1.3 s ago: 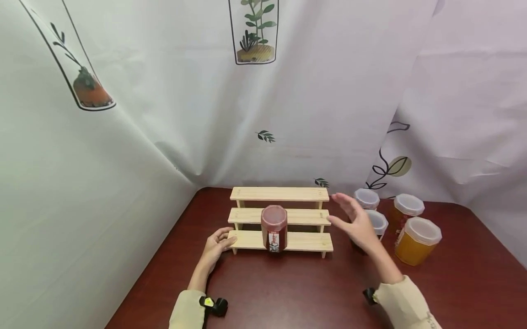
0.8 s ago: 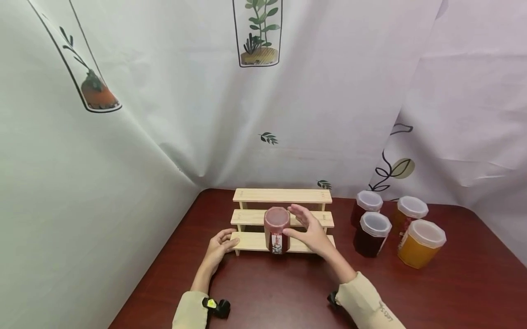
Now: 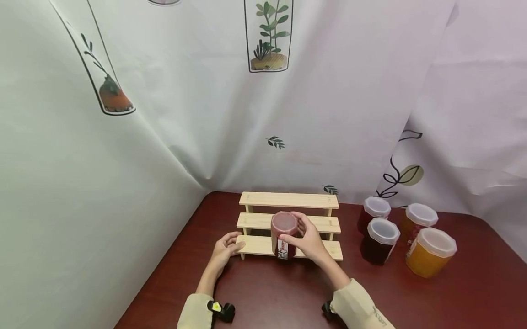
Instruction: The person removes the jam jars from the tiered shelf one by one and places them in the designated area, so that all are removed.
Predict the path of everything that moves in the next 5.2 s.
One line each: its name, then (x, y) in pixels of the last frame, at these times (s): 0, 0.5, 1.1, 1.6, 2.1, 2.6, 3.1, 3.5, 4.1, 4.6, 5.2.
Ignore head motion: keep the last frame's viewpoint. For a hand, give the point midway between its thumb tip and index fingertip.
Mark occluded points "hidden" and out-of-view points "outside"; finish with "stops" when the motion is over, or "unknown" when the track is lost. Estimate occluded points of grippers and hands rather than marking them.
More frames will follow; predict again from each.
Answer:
red jam jar with pinkish lid: (284, 235) (302, 233) (368, 233) (409, 257) (401, 268) (401, 268) (397, 269) (394, 270) (389, 271) stops
right hand: (282, 226) (302, 224) (373, 223) (418, 248) (409, 261) (409, 261) (403, 262) (400, 263) (396, 265) (395, 264) (432, 252)

